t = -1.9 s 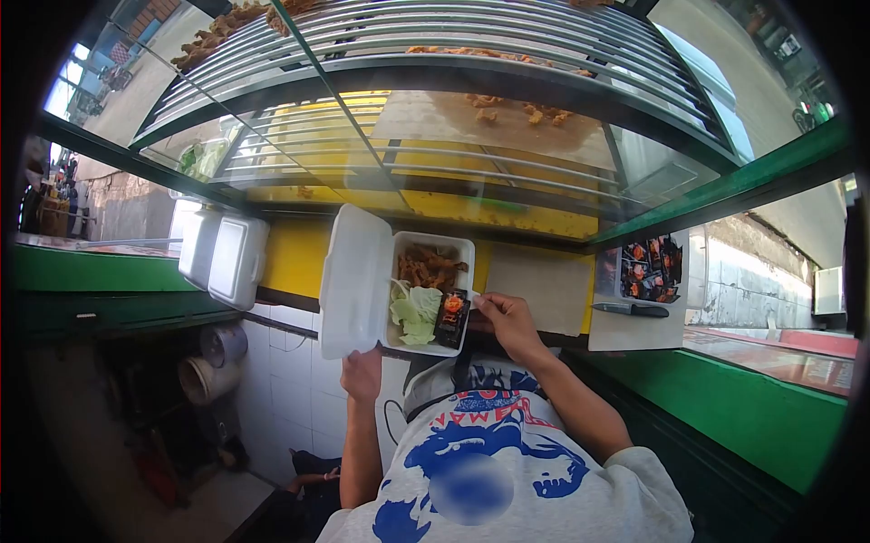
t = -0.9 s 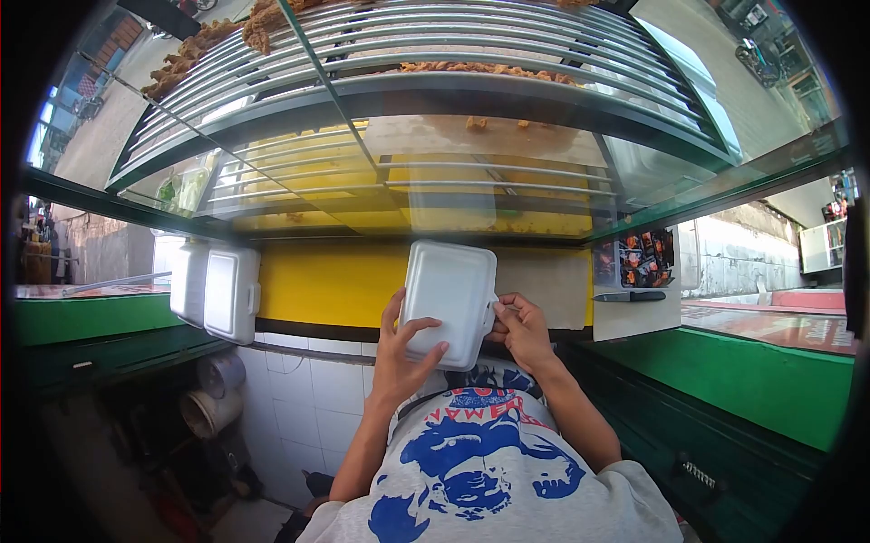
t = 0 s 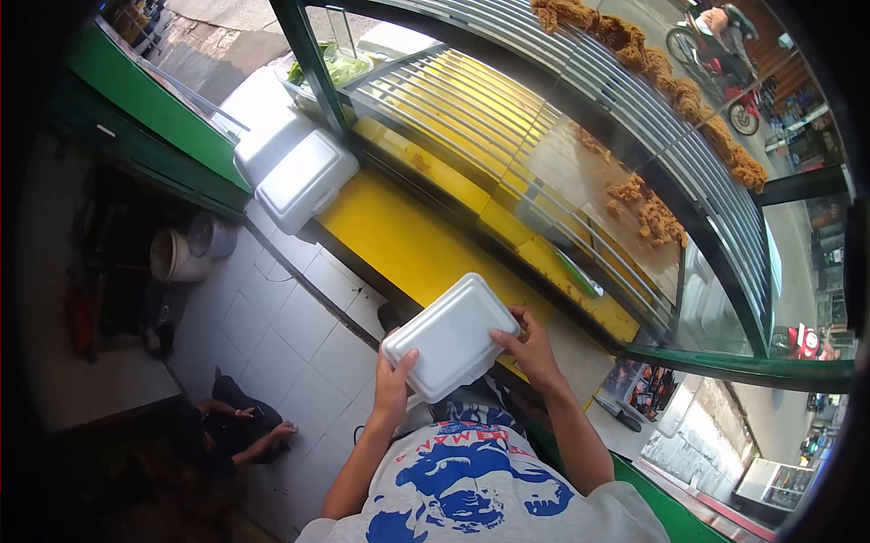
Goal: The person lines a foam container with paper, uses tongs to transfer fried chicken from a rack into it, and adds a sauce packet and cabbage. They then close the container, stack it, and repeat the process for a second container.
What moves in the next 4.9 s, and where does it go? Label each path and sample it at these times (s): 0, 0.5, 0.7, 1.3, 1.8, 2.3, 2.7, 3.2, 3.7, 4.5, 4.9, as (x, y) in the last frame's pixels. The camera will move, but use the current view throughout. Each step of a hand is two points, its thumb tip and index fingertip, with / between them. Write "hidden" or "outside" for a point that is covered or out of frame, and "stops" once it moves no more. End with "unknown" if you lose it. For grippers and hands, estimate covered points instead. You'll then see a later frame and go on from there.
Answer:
white foam clamshell container: (450, 337) (302, 327) (258, 309) (199, 189) (273, 25) (389, 24) (399, 30) stops
left hand: (413, 350)/(403, 331) (266, 349)/(277, 334) (226, 337)/(233, 320) (162, 216)/(181, 207) (242, 31)/(262, 29) (360, 12)/(376, 22) (371, 10)/(387, 25) (291, 46)/(305, 45) (240, 161)/(265, 126) (242, 166)/(263, 134) (238, 178)/(261, 151)
right hand: (492, 332)/(502, 312) (321, 308)/(341, 288) (280, 289)/(302, 277) (216, 175)/(244, 167) (290, 18)/(317, 14) (413, 25)/(430, 29) (421, 40)/(444, 45) (248, 91)/(257, 79) (239, 176)/(253, 131) (236, 167)/(247, 133) (237, 164)/(247, 133)

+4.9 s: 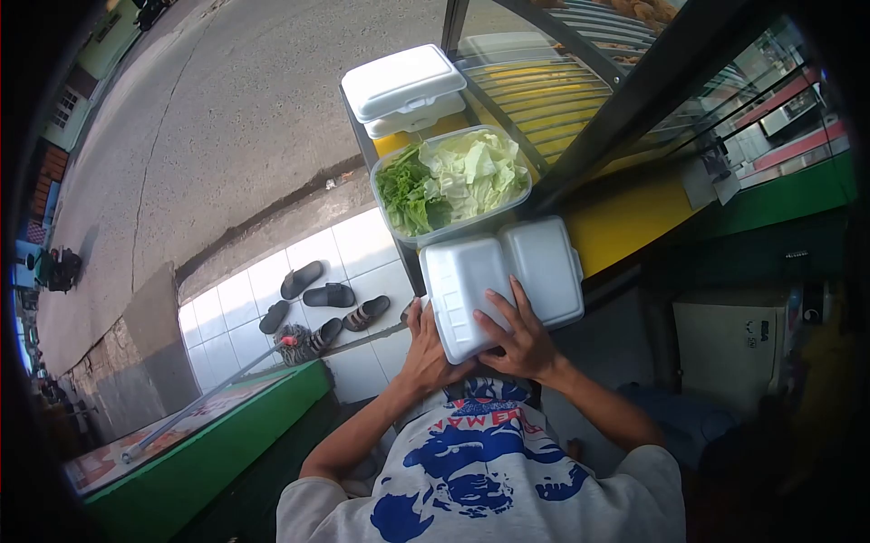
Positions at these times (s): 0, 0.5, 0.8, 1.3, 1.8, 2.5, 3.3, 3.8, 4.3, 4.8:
white foam clamshell container: (503, 285) (628, 278) (647, 291) (671, 312) (651, 241) (643, 219) (636, 224) (634, 228) (661, 210) (661, 210)
sliding glass door panel: (729, 134) (729, 134) (729, 134) (729, 134) (729, 134) (752, 100) (720, 92) stops
left hand: (474, 362)/(470, 315) (490, 347)/(483, 316) (531, 339)/(516, 308) (651, 323)/(647, 274) (637, 251)/(620, 221) (634, 224)/(615, 204) (630, 226)/(609, 200) (635, 219)/(612, 197) (686, 186)/(683, 168) (699, 199)/(697, 188)
right hand: (478, 352)/(477, 314) (664, 320)/(684, 310) (685, 324)/(691, 309) (707, 336)/(708, 323) (707, 244)/(698, 248) (764, 126)/(760, 120) (741, 136)/(741, 114) (743, 148)/(743, 123) (711, 197)/(707, 187) (705, 204)/(699, 188)

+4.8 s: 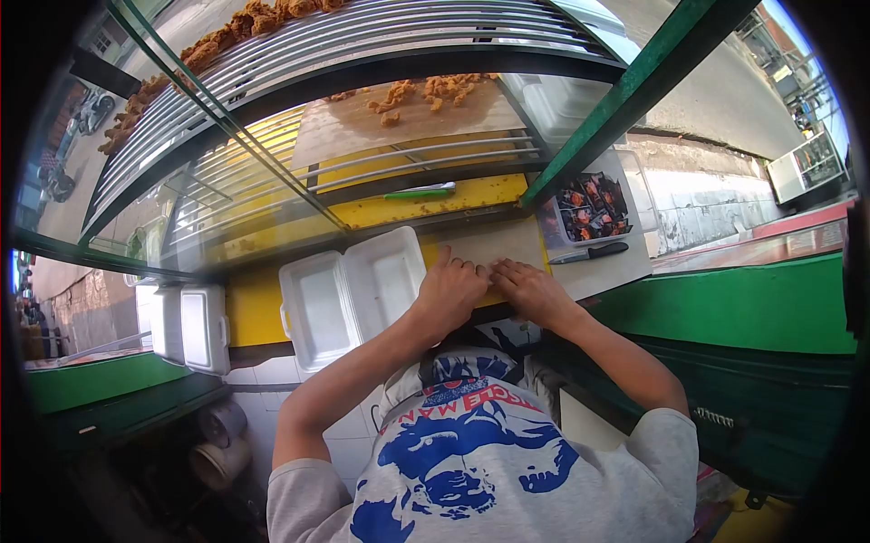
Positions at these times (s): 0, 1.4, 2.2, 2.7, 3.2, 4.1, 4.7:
brown paper sheet: (493, 258) (491, 261) (431, 284) (384, 282) (391, 295) (401, 287) (390, 296)
left hand: (471, 292)/(476, 273) (472, 277)/(466, 277) (413, 306)/(388, 253) (346, 303)/(346, 293) (352, 320)/(364, 309) (398, 331)/(386, 271) (362, 336)/(360, 317)
right hand: (513, 299)/(498, 273) (510, 292)/(500, 276) (471, 273)/(472, 279) (420, 289)/(419, 279) (432, 293)/(421, 290) (420, 310)/(413, 261) (414, 312)/(407, 255)

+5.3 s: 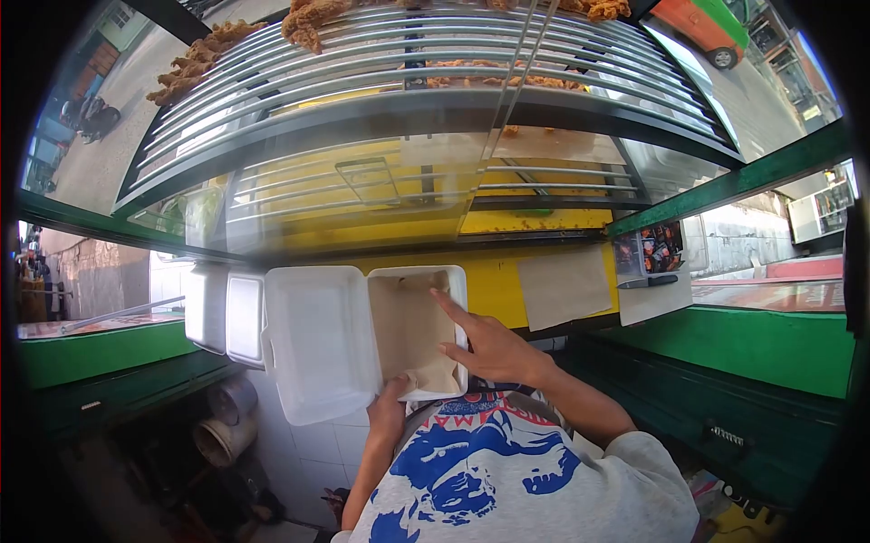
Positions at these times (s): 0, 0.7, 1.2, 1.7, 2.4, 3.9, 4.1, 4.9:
white foam clamshell container: (370, 339) (358, 324) (365, 316) (363, 314) (386, 320) (424, 322) (417, 324) (414, 324)
brown paper sheet: (415, 334) (406, 322) (414, 313) (412, 313) (437, 324) (473, 329) (468, 331) (466, 332)
metal tongs with green grip: (523, 213) (513, 217) (567, 281) (583, 198) (561, 138) (565, 294) (607, 206) (595, 165)
fried chicken pieces: hidden (512, 128) (512, 128) (512, 128) (531, 113) (484, 288) (470, 287) (470, 290)
fried chicken piece: hidden (561, 138) (561, 138) (561, 138) (561, 138) (561, 138) (561, 138) (586, 138)
left hand: (402, 376)/(392, 358) (389, 379)/(385, 360) (407, 375)/(403, 369) (401, 379)/(400, 368) (413, 382)/(412, 358) (447, 383)/(457, 382) (441, 385)/(451, 381) (438, 388)/(444, 381)
right hand: (449, 349)/(445, 286) (500, 210)/(523, 168) (603, 318)/(611, 293) (609, 249)/(640, 225) (574, 165)/(595, 153) (625, 334)/(625, 288) (636, 287)/(654, 244) (608, 204)/(624, 199)

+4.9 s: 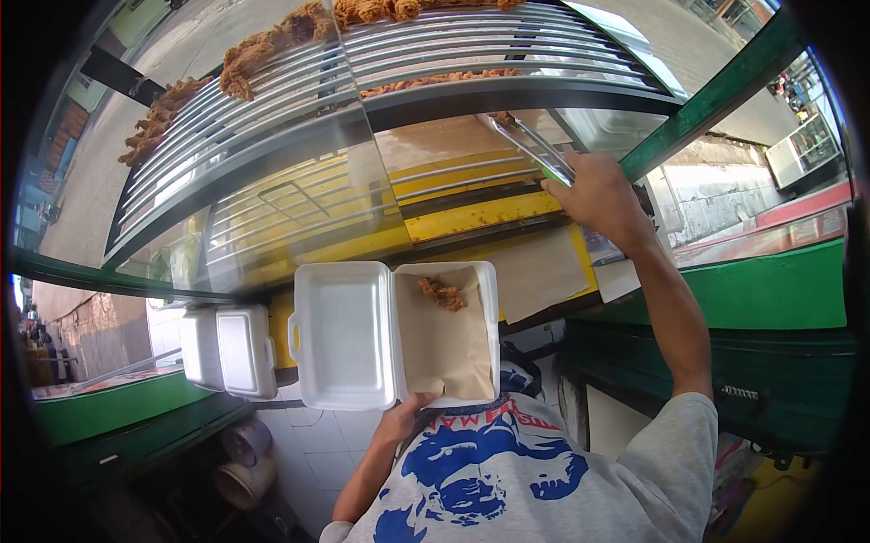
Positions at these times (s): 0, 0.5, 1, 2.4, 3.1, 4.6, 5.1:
metal tongs with green grip: (533, 147) (532, 262) (526, 286) (545, 154) (526, 290) (566, 172) (588, 184)
fried chicken pieces: (442, 293) (448, 292) (439, 291) (436, 293) (429, 288) (419, 298) (421, 297)
fried chicken piece: (504, 119) (460, 235) (438, 300) (437, 305) (430, 303) (422, 317) (423, 316)
fried chicken piece: hidden hidden hidden (492, 119) (450, 282) (447, 296) (448, 296)
fried chicken piece: hidden hidden hidden hidden (494, 133) (498, 127) (522, 151)
right hand: (553, 181)/(572, 174) (605, 313)/(603, 260) (592, 326)/(585, 280) (573, 196)/(585, 172) (594, 332)/(586, 285) (607, 225)/(618, 200) (634, 230)/(640, 191)

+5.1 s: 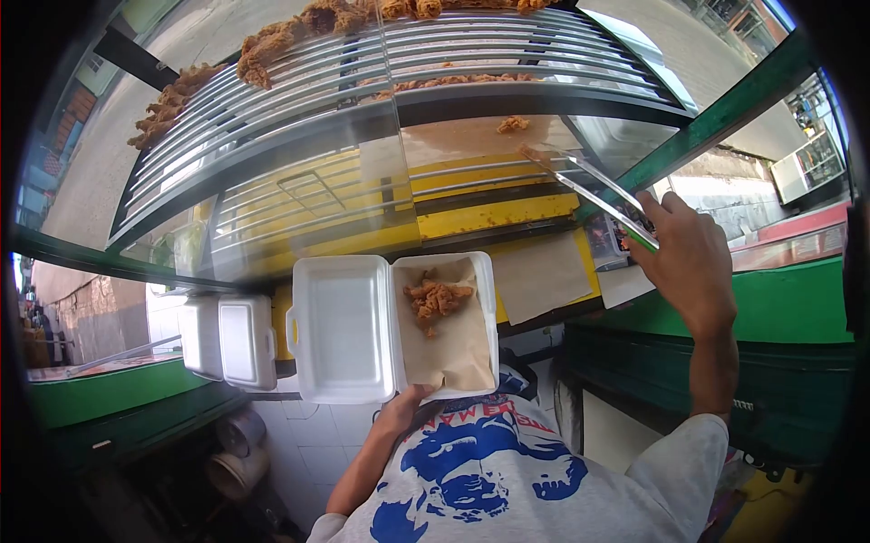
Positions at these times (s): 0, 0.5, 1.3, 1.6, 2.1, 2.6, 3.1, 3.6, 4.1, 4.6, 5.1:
white foam clamshell container: (393, 327) (395, 331) (396, 327) (395, 328) (386, 345) (396, 341) (421, 329) (450, 318) (455, 314) (459, 318) (439, 330)
brown paper sheet: (443, 331) (445, 335) (448, 335) (446, 336) (436, 351) (447, 355) (470, 336) (497, 322) (504, 317) (500, 325) (485, 331)
metal tongs with green grip: (598, 190) (586, 166) (543, 299) (541, 291) (506, 219) (474, 214) stops
fried chicken pieces: (426, 295) (427, 299) (430, 301) (427, 303) (417, 323) (434, 326) (458, 308) (483, 296) (484, 289) (488, 295) (466, 304)
fried chicken piece: (427, 314) (429, 319) (434, 322) (430, 325) (419, 346) (433, 345) (458, 327) (485, 314) (487, 309) (491, 316) (470, 324)
fried chicken piece: (453, 295) (455, 300) (454, 301) (452, 302) (442, 318) (463, 321) (484, 304) (508, 288) (509, 281) (513, 289) (490, 294)
fried chicken piece: (536, 155) (535, 154) (460, 331) (458, 335) (444, 355) (455, 357) (481, 340) (508, 324) (511, 315) (514, 324) (492, 328)
black and red sauce packet: hidden hidden hidden hidden hidden hidden hidden (616, 218) (636, 223) (556, 326) (512, 338)
left hand: (424, 384)/(438, 384) (420, 387)/(434, 388) (425, 386)/(435, 389) (421, 382)/(435, 387) (411, 402)/(426, 395) (413, 407)/(424, 395) (445, 390)/(454, 382) (474, 378)/(483, 378) (486, 364)/(495, 367) (484, 375)/(493, 376) (467, 386)/(477, 377)
right hand: (641, 237)/(649, 200) (636, 201)/(637, 166) (609, 337)/(601, 296) (603, 328)/(594, 287) (530, 249)/(537, 216) (492, 218)/(500, 170) (634, 235)/(632, 227) (623, 237)/(615, 223) (645, 230)/(641, 219) (574, 330)/(556, 326) (554, 314)/(529, 311)

